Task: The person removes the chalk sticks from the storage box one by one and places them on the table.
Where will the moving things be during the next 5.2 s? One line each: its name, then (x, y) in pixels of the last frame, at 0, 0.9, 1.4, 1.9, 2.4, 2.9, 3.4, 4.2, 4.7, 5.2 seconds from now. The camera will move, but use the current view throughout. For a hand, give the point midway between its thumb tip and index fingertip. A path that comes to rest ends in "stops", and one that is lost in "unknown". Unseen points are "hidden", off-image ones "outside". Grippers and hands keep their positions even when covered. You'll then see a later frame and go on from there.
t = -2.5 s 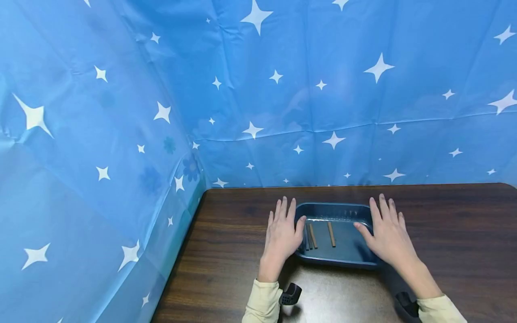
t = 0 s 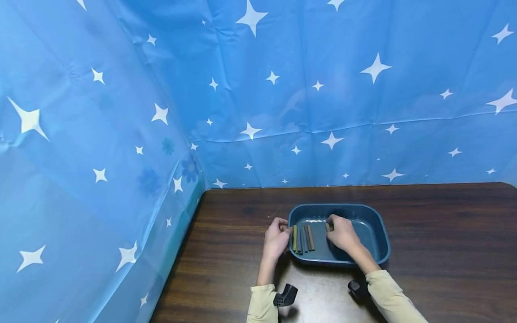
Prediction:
tan chalk stick: (329, 233) (337, 226) (362, 219) (385, 221) (401, 229) (411, 239) (412, 245) stops
right hand: (318, 223) (325, 213) (348, 206) (368, 208) (385, 217) (395, 225) (396, 234) (401, 221) (385, 214) (367, 213)

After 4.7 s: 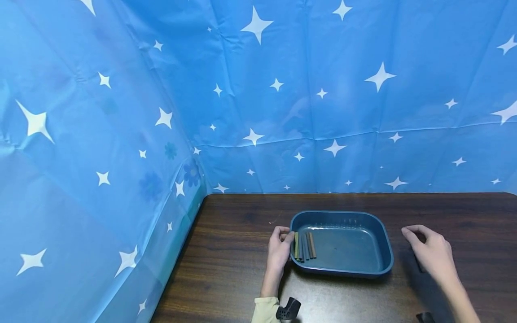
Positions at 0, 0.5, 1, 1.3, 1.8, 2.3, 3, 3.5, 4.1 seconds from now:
right hand: (388, 223) (370, 221) (352, 219) (341, 219) (329, 224) (318, 231) (314, 231) (303, 232) (295, 233)

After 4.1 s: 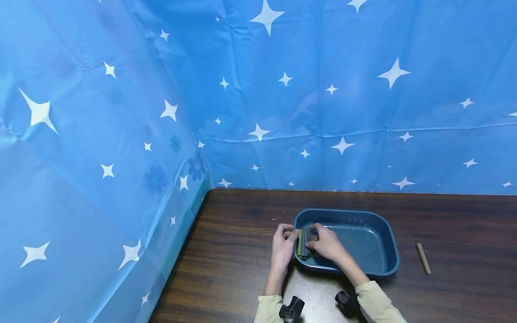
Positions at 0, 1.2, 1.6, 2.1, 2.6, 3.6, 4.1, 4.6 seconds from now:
dark gray chalk stick: (311, 243) (316, 242) (323, 239) (338, 237) (355, 232) (381, 232) (392, 234) (405, 239)
right hand: (299, 230) (305, 229) (313, 225) (326, 224) (341, 220) (366, 220) (375, 221) (389, 225)

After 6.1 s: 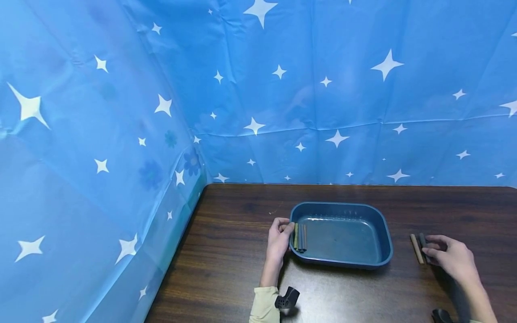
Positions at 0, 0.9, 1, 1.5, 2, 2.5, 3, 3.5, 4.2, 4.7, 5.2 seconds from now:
right hand: (409, 237) (411, 225) (408, 223) (383, 218) (353, 216) (327, 211) (308, 216) (298, 218) (294, 221) stops

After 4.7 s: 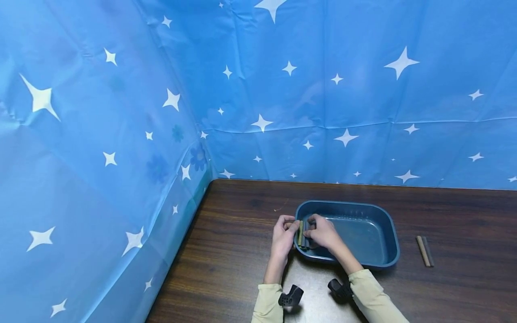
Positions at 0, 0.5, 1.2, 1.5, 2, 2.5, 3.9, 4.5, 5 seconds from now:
blue chalk stick: (305, 233) (305, 233) (305, 231) (304, 231) (310, 229) (322, 226) (365, 220) (382, 224) (403, 230)
yellow chalk stick: (301, 233) (301, 232) (301, 230) (300, 230) (306, 233) (328, 238) stops
right hand: (297, 222) (296, 222) (297, 221) (298, 221) (302, 217) (312, 212) (354, 206) (369, 210) (385, 214)

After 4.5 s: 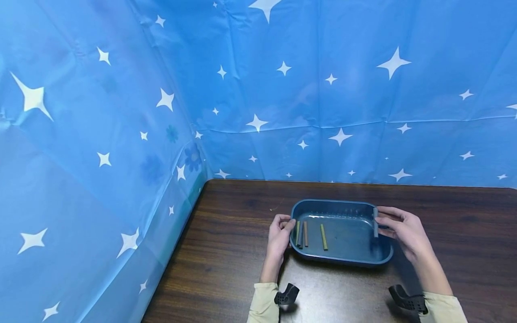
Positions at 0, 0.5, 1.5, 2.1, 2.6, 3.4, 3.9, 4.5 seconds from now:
blue chalk stick: (376, 223) (396, 228) (431, 245) (425, 247) stops
right hand: (363, 209) (379, 213) (413, 229) (411, 231) (416, 229) (403, 216) (379, 215) (350, 214)

